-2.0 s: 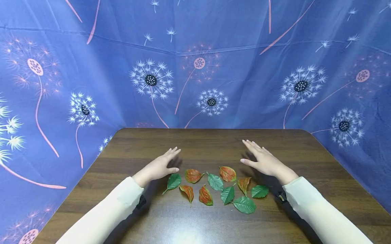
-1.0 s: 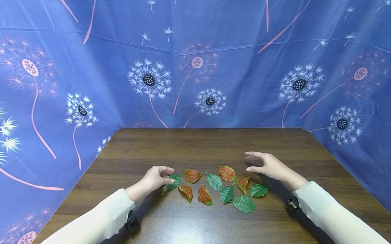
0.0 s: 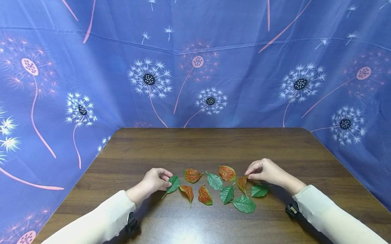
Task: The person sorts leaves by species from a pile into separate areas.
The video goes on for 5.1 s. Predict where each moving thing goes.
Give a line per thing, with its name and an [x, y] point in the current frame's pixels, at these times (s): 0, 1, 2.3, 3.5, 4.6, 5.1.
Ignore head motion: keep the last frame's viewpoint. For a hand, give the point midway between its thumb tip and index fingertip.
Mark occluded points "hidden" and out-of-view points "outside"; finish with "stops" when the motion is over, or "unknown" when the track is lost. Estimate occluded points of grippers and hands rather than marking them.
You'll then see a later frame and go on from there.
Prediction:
narrow orange-brown leaf: [242, 183] [243, 175] [252, 142] [256, 134] [258, 138] [260, 139]
right hand: [251, 178] [253, 170] [263, 140] [268, 134] [268, 139] [269, 138]

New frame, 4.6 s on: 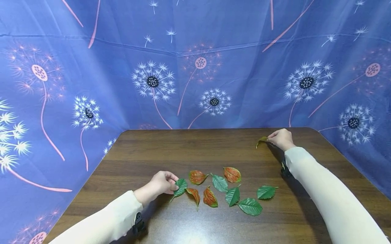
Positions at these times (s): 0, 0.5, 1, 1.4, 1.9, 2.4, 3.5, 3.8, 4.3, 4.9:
right hand: [273, 140] [274, 139] [275, 136] [271, 133] [264, 133] [258, 135] [242, 148] [239, 154] [236, 164] [237, 172]

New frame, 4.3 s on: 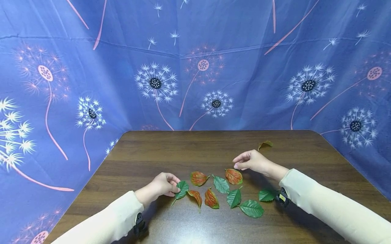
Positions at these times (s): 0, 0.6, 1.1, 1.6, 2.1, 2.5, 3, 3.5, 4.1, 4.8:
broad red-orange leaf: [233, 176] [233, 176] [234, 175] [238, 167] [243, 161] [247, 159] [252, 154] [259, 151] [269, 147] [276, 150]
right hand: [238, 166] [239, 174] [239, 172] [242, 164] [248, 157] [252, 156] [258, 151] [265, 147] [275, 144] [282, 146]

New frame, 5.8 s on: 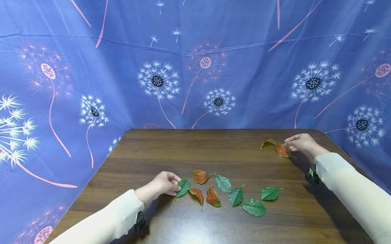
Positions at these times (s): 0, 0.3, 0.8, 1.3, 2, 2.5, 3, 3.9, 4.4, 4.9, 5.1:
right hand: [291, 144] [290, 143] [285, 140] [275, 140] [259, 142] [241, 146] [224, 152] [203, 168] [202, 172] stops

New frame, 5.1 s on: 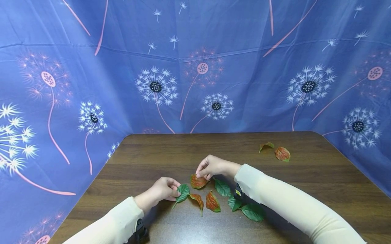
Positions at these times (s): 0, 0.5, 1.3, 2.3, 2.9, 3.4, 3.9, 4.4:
round red-orange leaf: [199, 181] [199, 176] [206, 167] [229, 160] [243, 154] [250, 151] [256, 152] [259, 152]
right hand: [200, 178] [201, 173] [209, 163] [233, 156] [248, 150] [256, 148] [262, 149] [264, 149]

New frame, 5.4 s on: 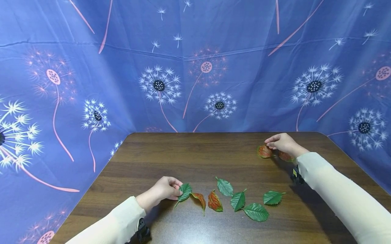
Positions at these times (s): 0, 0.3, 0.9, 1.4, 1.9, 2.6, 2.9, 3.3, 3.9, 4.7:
right hand: [271, 144] [271, 139] [264, 137] [257, 141] [247, 147] [230, 158] [225, 168] [219, 183] [216, 193] [217, 189]

